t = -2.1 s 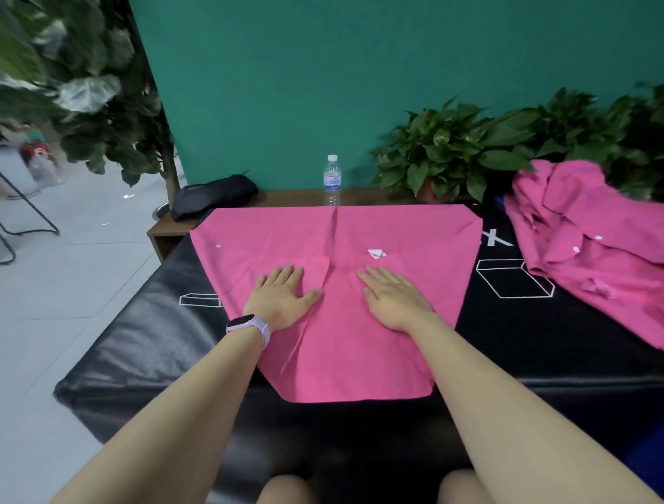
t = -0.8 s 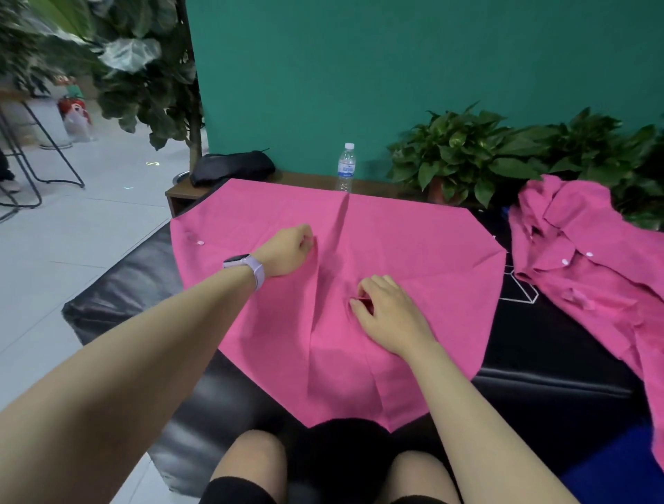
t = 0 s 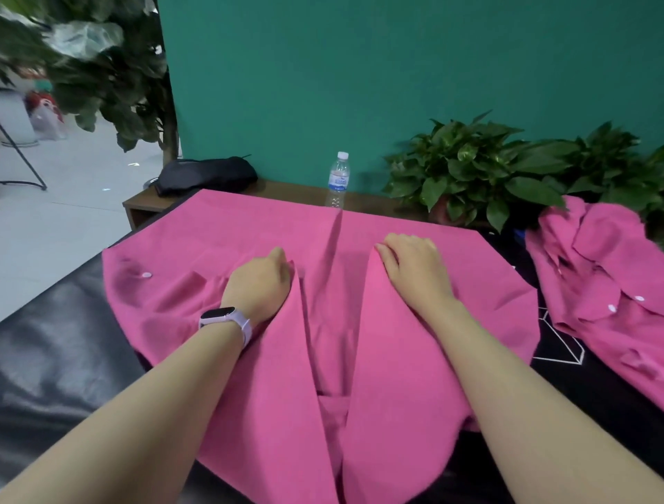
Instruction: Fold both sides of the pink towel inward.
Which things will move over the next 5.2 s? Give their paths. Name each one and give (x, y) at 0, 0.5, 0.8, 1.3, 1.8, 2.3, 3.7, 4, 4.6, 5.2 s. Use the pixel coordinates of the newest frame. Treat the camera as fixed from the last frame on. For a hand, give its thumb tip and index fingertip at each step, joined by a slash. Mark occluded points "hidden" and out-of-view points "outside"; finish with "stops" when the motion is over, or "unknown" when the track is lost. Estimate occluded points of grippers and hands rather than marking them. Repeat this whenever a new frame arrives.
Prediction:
pink towel: (327, 333) (333, 341) (333, 371) (331, 406) (339, 407) (364, 374) (332, 331) (328, 352) (341, 412) (343, 412)
left hand: (284, 263)/(274, 269) (273, 272)/(265, 280) (268, 302)/(258, 314) (240, 360)/(233, 374) (280, 300)/(273, 306) (313, 223)/(305, 228) (276, 258)/(255, 263) (265, 284)/(245, 291) (238, 349)/(221, 364) (270, 258)/(253, 284)
right hand: (383, 248)/(391, 262) (400, 284)/(406, 296) (415, 310)/(419, 323) (428, 359)/(438, 378) (423, 361)/(433, 383) (418, 356)/(435, 375) (395, 273)/(404, 277) (404, 298)/(413, 303) (427, 373)/(433, 374) (423, 375)/(429, 386)

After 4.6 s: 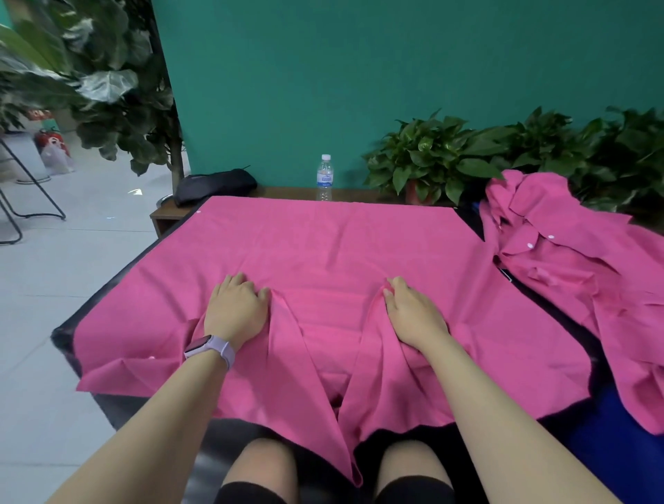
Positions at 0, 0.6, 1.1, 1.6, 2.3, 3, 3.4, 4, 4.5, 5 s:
pink towel: (332, 322) (331, 316) (335, 312) (321, 295) (329, 303) (327, 320) (332, 312) (330, 311) (325, 306) (324, 309)
left hand: (260, 286)/(249, 300) (275, 221)/(266, 240) (294, 243)/(290, 249) (294, 236)/(290, 240) (286, 247)/(284, 249) (279, 279)/(275, 286) (279, 198)/(274, 206) (296, 235)/(294, 238) (297, 232)/(294, 236) (294, 240)/(294, 239)
right hand: (386, 290)/(393, 293) (383, 290)/(388, 298) (378, 289)/(384, 298) (363, 202)/(368, 212) (367, 244)/(372, 249) (376, 285)/(381, 294) (373, 284)/(389, 296) (374, 285)/(386, 297) (365, 217)/(369, 223) (365, 234)/(368, 239)

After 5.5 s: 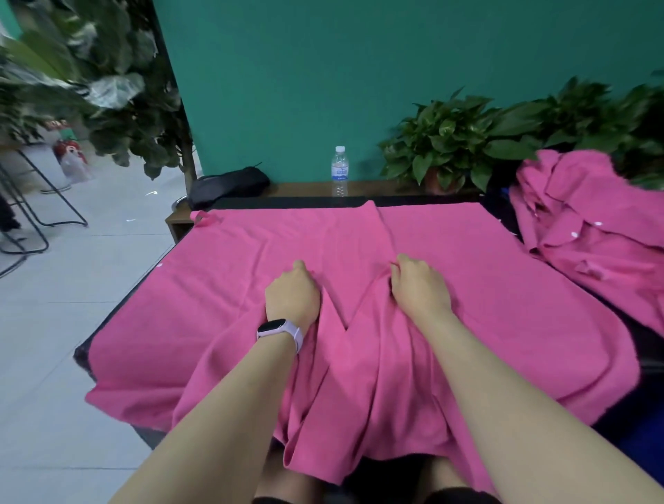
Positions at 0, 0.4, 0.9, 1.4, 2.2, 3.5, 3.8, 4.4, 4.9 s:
pink towel: (358, 333) (364, 339) (372, 333) (363, 328) (351, 318) (363, 364) (365, 364) (368, 351) (356, 325)
left hand: (302, 276)/(300, 279) (297, 273)/(296, 275) (286, 158)/(284, 165) (303, 234)/(304, 235) (304, 229)/(299, 233) (286, 278)/(283, 284) (298, 291)/(287, 291) (291, 170)/(291, 179) (307, 203)/(304, 210)
right hand: (397, 263)/(401, 270) (402, 263)/(409, 277) (402, 263)/(407, 275) (392, 268)/(401, 278) (390, 223)/(396, 231) (400, 281)/(409, 290) (393, 286)/(404, 286) (401, 282)/(403, 288) (401, 275)/(406, 284)

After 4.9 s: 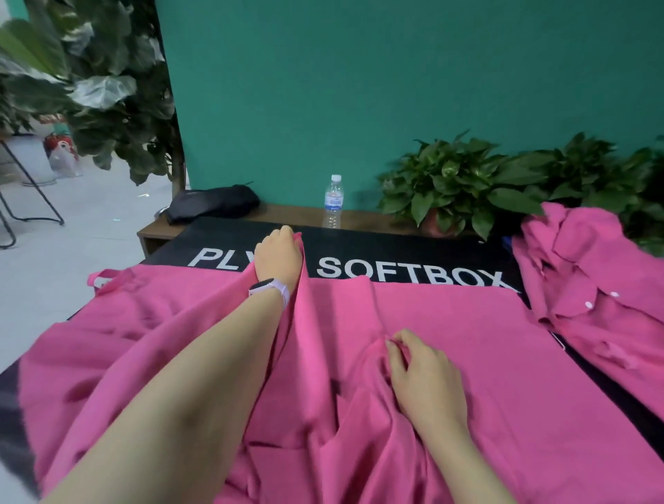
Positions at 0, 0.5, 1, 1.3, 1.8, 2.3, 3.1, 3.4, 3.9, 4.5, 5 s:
pink towel: (332, 395) (330, 401) (334, 390) (332, 384) (328, 402) (309, 423) (307, 431) (319, 433) (344, 420) (347, 414) (362, 410)
left hand: (291, 237)/(287, 245) (291, 266)/(290, 261) (297, 264)/(289, 263) (286, 262)/(287, 261) (281, 278)/(281, 273) (277, 301)/(281, 296) (363, 405)/(333, 407) (355, 384)/(335, 392) (349, 292)/(337, 297) (359, 295)/(332, 304) (355, 296)/(338, 309)
right hand: (392, 341)/(397, 353) (395, 297)/(393, 304) (397, 261)/(395, 263) (392, 269)/(391, 273) (405, 285)/(404, 288) (419, 305)/(417, 307) (530, 286)/(522, 278) (533, 344)/(531, 342) (538, 341)/(539, 335) (553, 331)/(560, 342) (550, 322)/(555, 337)

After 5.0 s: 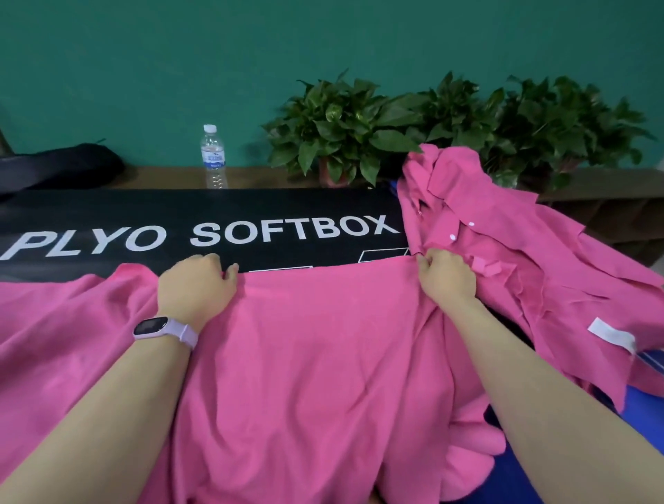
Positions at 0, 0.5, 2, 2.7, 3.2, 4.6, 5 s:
pink towel: (254, 379) (249, 391) (211, 412) (198, 411) (194, 415) (170, 418) (178, 411)
left hand: (233, 264)/(215, 282) (233, 264)/(207, 273) (115, 320)/(109, 315) (85, 317)/(83, 307) outside outside outside
right hand: (421, 257)/(426, 270) (419, 260)/(427, 269) (248, 282)/(243, 282) (193, 275)/(209, 296) (182, 287)/(194, 296) (177, 292)/(183, 281) (176, 291)/(185, 280)

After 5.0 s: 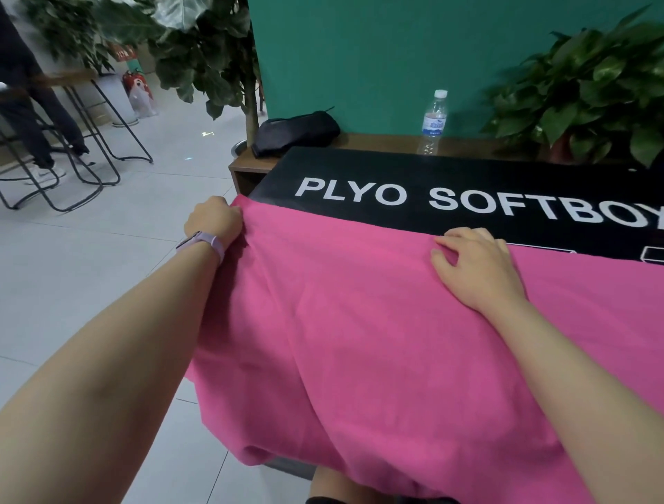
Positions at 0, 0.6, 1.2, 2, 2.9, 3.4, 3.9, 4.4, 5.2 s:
pink towel: (415, 353) (412, 358) (401, 359) (402, 374) (401, 363) (398, 365) (435, 361) (447, 386) (467, 411)
left hand: (234, 209)/(227, 219) (227, 193)/(196, 195) (186, 280)/(180, 301) (168, 307)/(191, 300) (154, 275)/(143, 295) (135, 273)/(132, 268) (321, 244)/(300, 222) (313, 275)/(289, 249) (365, 306)/(301, 261)
right hand: (437, 247)/(435, 239) (434, 249)/(434, 239) (425, 257)/(422, 253) (320, 272)/(327, 247) (320, 272)/(328, 247) (319, 273)/(327, 248) (527, 280)/(534, 261) (557, 302)/(561, 272) (590, 336)/(591, 298)

